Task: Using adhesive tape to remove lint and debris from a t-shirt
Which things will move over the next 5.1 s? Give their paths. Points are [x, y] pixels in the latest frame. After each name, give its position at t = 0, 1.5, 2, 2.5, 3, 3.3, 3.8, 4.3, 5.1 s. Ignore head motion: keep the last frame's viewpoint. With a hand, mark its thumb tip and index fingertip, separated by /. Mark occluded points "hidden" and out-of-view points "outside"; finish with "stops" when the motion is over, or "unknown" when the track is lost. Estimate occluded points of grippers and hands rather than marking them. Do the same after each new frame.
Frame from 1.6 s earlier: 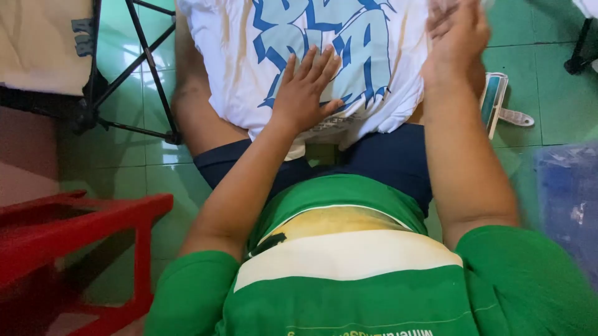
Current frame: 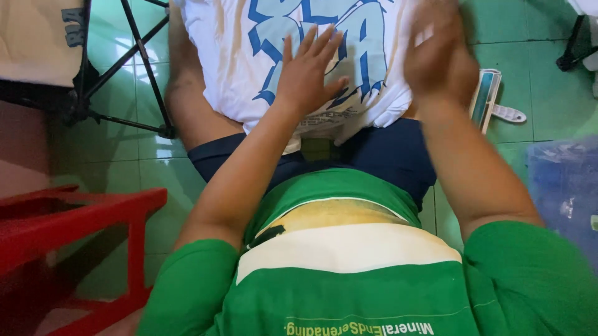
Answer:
clear adhesive tape: [426, 34] [349, 82] [446, 9] [348, 74] [352, 89] [347, 91] [346, 89] [352, 89] [350, 80]
left hand: [349, 84]/[344, 40] [342, 98]/[348, 43] [345, 103]/[348, 41] [346, 103]/[348, 40] [341, 102]/[347, 42] [340, 105]/[350, 42] [338, 77]/[359, 62] [359, 63]/[371, 44] [344, 90]/[368, 44]
right hand: [385, 40]/[384, 14] [345, 93]/[340, 74] outside/[469, 8] [355, 82]/[346, 65] [349, 100]/[343, 76] [345, 103]/[343, 76] [346, 105]/[343, 73] [358, 112]/[342, 74] [356, 89]/[350, 78]

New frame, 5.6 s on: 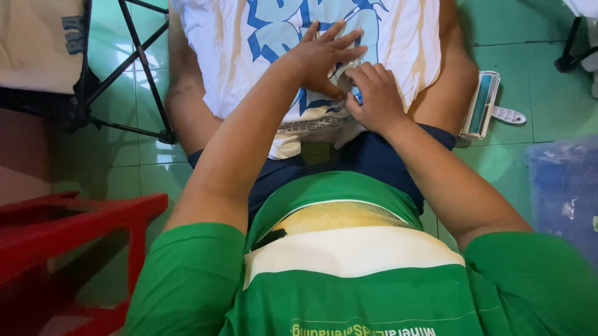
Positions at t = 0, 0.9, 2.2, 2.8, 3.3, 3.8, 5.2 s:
clear adhesive tape: [347, 82] [348, 82] [351, 86] [365, 57] [436, 4] [339, 88] [344, 85]
left hand: [341, 95]/[365, 49] [342, 97]/[366, 49] [340, 87]/[341, 49] [334, 110]/[338, 47] [343, 93]/[346, 50] [334, 106]/[342, 41] [339, 90]/[354, 53]
right hand: [351, 94]/[347, 79] [348, 94]/[348, 79] [347, 85]/[349, 89] [370, 34]/[365, 47] outside [343, 95]/[336, 81] [343, 108]/[345, 86]

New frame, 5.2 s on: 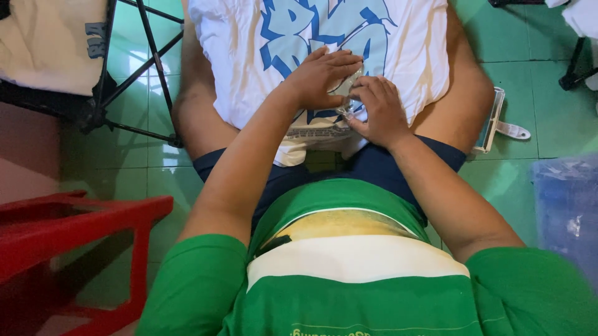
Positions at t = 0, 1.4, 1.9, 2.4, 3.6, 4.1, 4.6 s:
right hand: [349, 116]/[353, 95] [349, 118]/[352, 90] [349, 121]/[350, 84] stops

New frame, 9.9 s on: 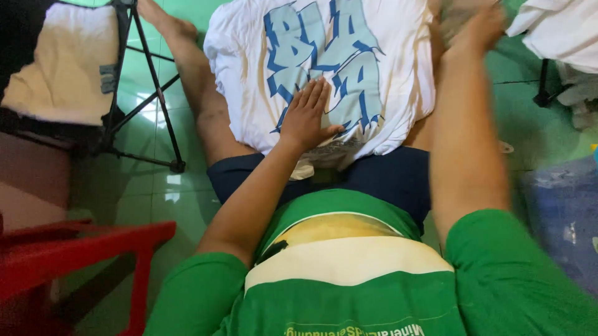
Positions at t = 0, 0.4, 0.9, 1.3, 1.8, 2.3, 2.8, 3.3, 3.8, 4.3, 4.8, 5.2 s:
clear adhesive tape: [462, 14] [376, 74] [375, 77] [368, 89] [419, 38] [377, 58] [366, 56] [384, 52] [381, 49] [390, 50] stops
left hand: [344, 125]/[328, 82] [347, 120]/[338, 78] [347, 118]/[338, 78] [349, 120]/[338, 76] [348, 122]/[341, 77] [346, 138]/[354, 110] [352, 113]/[345, 81] [353, 122]/[351, 85] [343, 131]/[354, 110] [354, 128]/[358, 96] [356, 126]/[358, 95] [360, 135]/[362, 97]
right hand: [441, 19]/[436, 20] [376, 73]/[379, 84] [370, 78]/[363, 80] [365, 97]/[360, 96] [439, 36]/[411, 36] [404, 57]/[378, 59] [396, 48]/[367, 51] [417, 51]/[385, 41] [416, 51]/[383, 42] [423, 50]/[389, 41] stops

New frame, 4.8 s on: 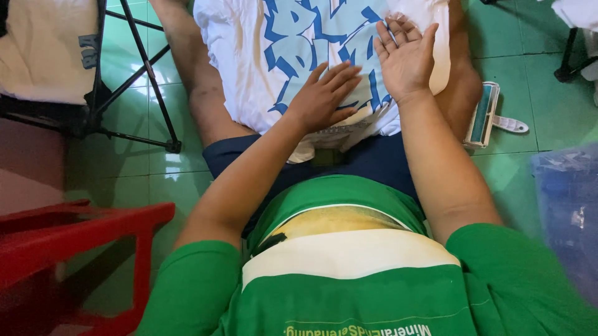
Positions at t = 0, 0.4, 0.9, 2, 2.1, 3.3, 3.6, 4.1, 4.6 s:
clear adhesive tape: [397, 24] [397, 24] [396, 24] [392, 30] [392, 32] [393, 41] [391, 39] [388, 41] [377, 97]
left hand: [358, 110]/[361, 76] [362, 119]/[366, 77] [356, 120]/[360, 87] [356, 85]/[365, 64] [360, 90]/[366, 59] [342, 123]/[354, 91] [350, 124]/[361, 91] [348, 113]/[350, 93] [357, 110]/[352, 115]
right hand: [436, 29]/[398, 14] [435, 28]/[398, 14] [435, 29]/[398, 13] [431, 32]/[396, 16] [431, 33]/[397, 16] [431, 33]/[403, 19] [420, 32]/[396, 25] [417, 34]/[393, 35] [409, 72]/[386, 83]

